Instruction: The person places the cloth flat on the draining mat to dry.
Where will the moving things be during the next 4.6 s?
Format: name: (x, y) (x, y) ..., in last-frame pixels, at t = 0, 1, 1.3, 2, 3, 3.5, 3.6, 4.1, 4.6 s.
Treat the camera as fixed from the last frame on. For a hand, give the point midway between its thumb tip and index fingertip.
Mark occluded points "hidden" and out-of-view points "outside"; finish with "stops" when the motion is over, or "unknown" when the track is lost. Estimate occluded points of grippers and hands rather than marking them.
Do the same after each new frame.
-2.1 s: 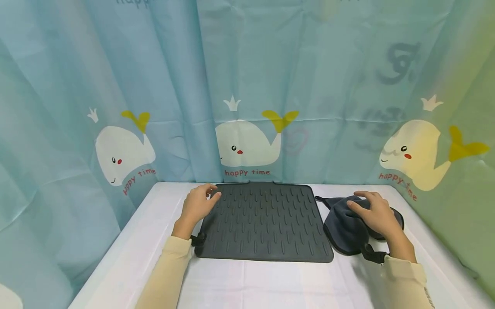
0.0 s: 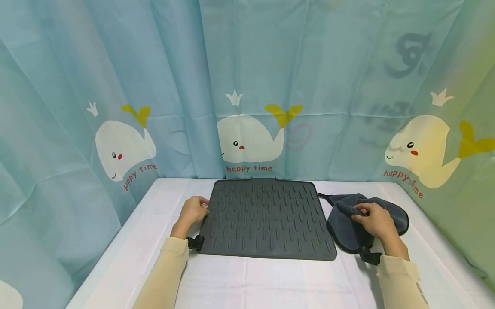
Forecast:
dark gray cloth with yellow underside: (363, 221) (357, 217) (355, 212) (345, 204) (314, 200) (297, 202) (293, 200) (276, 190) (265, 187)
right hand: (355, 214) (358, 202) (358, 197) (350, 188) (322, 185) (304, 186) (301, 184) (282, 174) (271, 172)

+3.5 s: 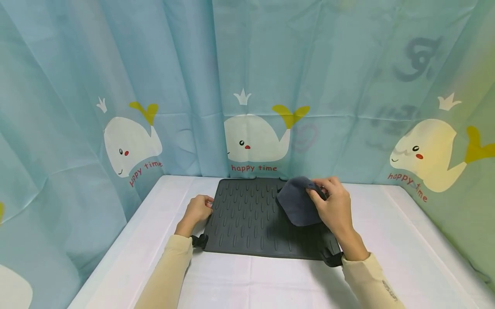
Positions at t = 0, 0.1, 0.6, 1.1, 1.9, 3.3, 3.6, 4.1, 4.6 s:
dark gray cloth with yellow underside: (303, 202) (299, 200) (282, 190) (272, 187) (264, 201) (263, 204) (264, 204) stops
left hand: (211, 206) (211, 206) (211, 206) (210, 206) (210, 206) (223, 206) (231, 211) (237, 216) (239, 207)
right hand: (310, 187) (307, 185) (288, 174) (277, 172) (264, 187) (287, 207) (288, 213) (288, 217) (287, 217)

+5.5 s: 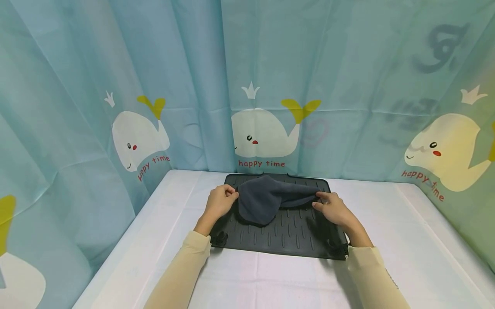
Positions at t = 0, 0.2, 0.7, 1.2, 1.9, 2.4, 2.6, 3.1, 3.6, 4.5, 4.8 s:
dark gray cloth with yellow underside: (272, 197) (273, 199) (272, 200) (274, 196) (277, 203) (279, 206) (279, 207) (280, 204) (281, 212) stops
left hand: (237, 195) (238, 202) (236, 214) (234, 204) (234, 207) (233, 214) (233, 214) (235, 207) (233, 217) (238, 208) (235, 210)
right hand: (315, 200) (311, 202) (299, 206) (317, 191) (329, 198) (328, 227) (329, 228) (328, 211) (328, 219) (328, 225) (330, 227)

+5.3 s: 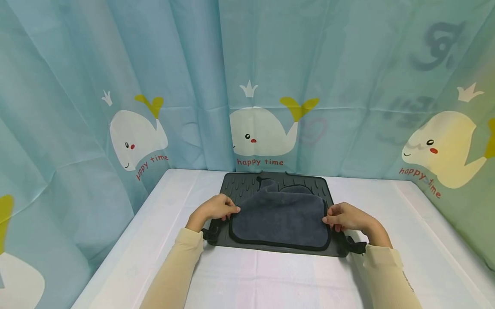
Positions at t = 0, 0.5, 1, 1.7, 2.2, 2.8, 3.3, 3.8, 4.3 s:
right hand: (326, 224) (325, 209) (329, 207) (329, 220) (327, 214) (326, 206) (329, 214) stops

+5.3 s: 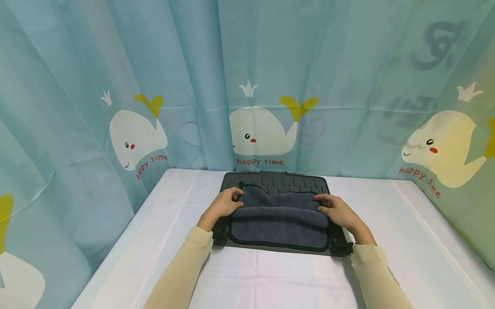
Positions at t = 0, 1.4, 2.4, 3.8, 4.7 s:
left hand: (243, 199) (238, 183) (238, 181) (235, 212) (235, 220)
right hand: (316, 204) (315, 188) (313, 188) (324, 217) (324, 231)

